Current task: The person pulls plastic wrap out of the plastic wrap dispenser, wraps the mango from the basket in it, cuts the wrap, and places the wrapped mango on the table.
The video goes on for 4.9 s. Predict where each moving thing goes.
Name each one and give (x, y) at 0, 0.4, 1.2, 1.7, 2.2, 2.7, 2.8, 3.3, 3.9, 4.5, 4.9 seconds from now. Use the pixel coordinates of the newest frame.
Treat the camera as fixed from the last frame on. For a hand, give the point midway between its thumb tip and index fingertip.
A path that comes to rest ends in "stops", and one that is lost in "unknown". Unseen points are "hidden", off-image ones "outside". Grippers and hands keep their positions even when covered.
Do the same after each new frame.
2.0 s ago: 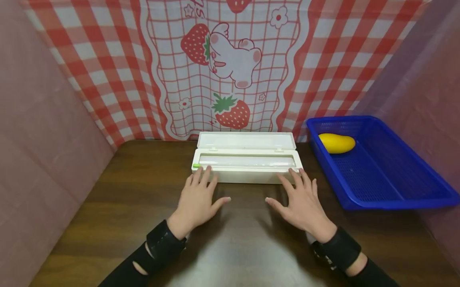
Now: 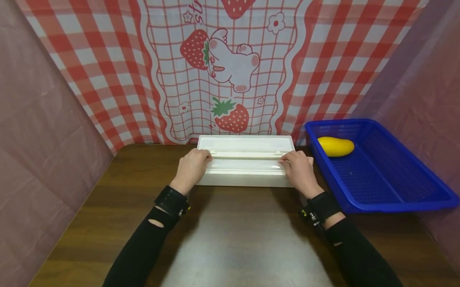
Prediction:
clear plastic wrap: (246, 165) (246, 164) (246, 164) (246, 163) (246, 163) (246, 160) (246, 160) (247, 165) (246, 183) (246, 188) (246, 190)
left hand: (216, 159) (212, 155) (211, 149) (210, 148) (208, 147) (208, 147) (208, 148) (211, 160) (216, 185) (218, 191) (217, 194)
right hand: (283, 160) (287, 157) (290, 151) (293, 148) (296, 148) (298, 147) (298, 149) (295, 157) (285, 185) (282, 191) (281, 193)

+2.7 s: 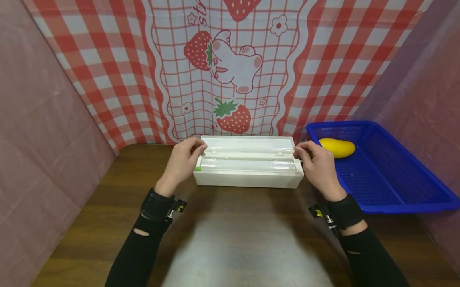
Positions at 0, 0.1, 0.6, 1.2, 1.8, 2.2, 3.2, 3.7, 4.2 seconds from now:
clear plastic wrap: (249, 160) (249, 160) (249, 165) (248, 183) (248, 188) (247, 190) (248, 195) (247, 196) (248, 202)
left hand: (211, 147) (211, 149) (213, 160) (218, 184) (220, 191) (219, 194) (218, 203) (218, 202) (216, 213)
right hand: (300, 148) (299, 149) (297, 158) (287, 185) (283, 191) (283, 194) (285, 201) (284, 201) (286, 215)

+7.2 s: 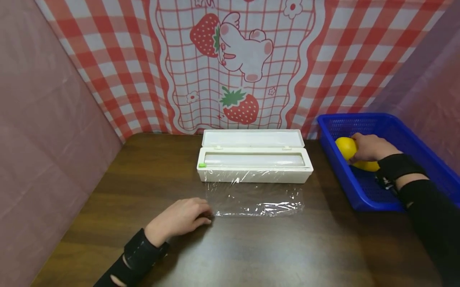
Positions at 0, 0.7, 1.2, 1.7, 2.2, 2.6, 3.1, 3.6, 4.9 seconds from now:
yellow mango: (351, 151) (312, 142) (253, 185) (242, 197) (242, 197) (242, 196) (243, 197) (245, 196) (252, 195)
clear plastic wrap: (254, 199) (254, 199) (254, 199) (254, 199) (219, 198) (221, 195) (232, 194) (243, 194) (283, 195)
left hand: (215, 218) (216, 219) (217, 220) (218, 221) (218, 211) (220, 205) (228, 194) (241, 191) (246, 197)
right hand: (350, 150) (314, 145) (256, 185) (245, 198) (244, 197) (247, 197) (247, 198) (247, 196) (303, 201)

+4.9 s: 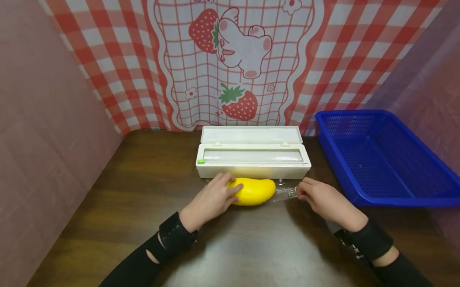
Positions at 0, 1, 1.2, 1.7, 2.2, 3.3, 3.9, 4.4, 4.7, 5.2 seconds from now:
yellow mango: (251, 191) (251, 191) (250, 190) (251, 189) (250, 189) (250, 188) (250, 178) stops
clear plastic wrap: (281, 191) (253, 187) (252, 186) (252, 185) (250, 185) (251, 183) (250, 176) stops
left hand: (245, 193) (246, 194) (244, 195) (243, 191) (241, 187) (240, 186) (238, 173) (237, 174) stops
right hand: (302, 197) (271, 180) (271, 181) (275, 185) (270, 186) (269, 188) (267, 175) stops

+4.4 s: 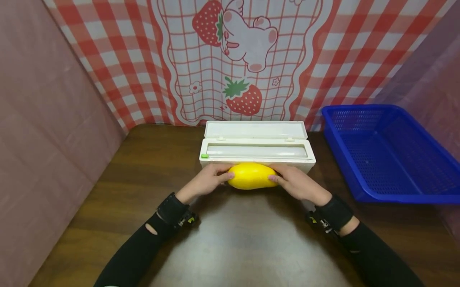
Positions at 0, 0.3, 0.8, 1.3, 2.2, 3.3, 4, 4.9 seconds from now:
left hand: (241, 169) (240, 169) (238, 170) (235, 174) (235, 171) (251, 181) stops
right hand: (270, 171) (271, 171) (271, 170) (272, 172) (272, 166) (275, 173) (267, 183) (266, 180)

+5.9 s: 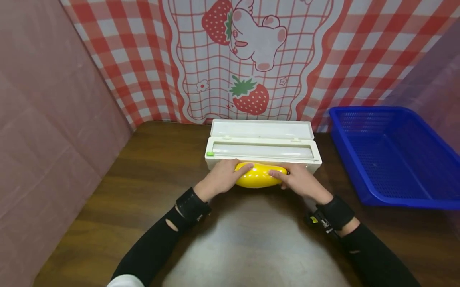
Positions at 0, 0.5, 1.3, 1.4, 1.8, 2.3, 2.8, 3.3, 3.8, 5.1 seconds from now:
left hand: (253, 166) (248, 170) (248, 171) (248, 171) (245, 173) (245, 174) (246, 172) (246, 168) (245, 172) (251, 177)

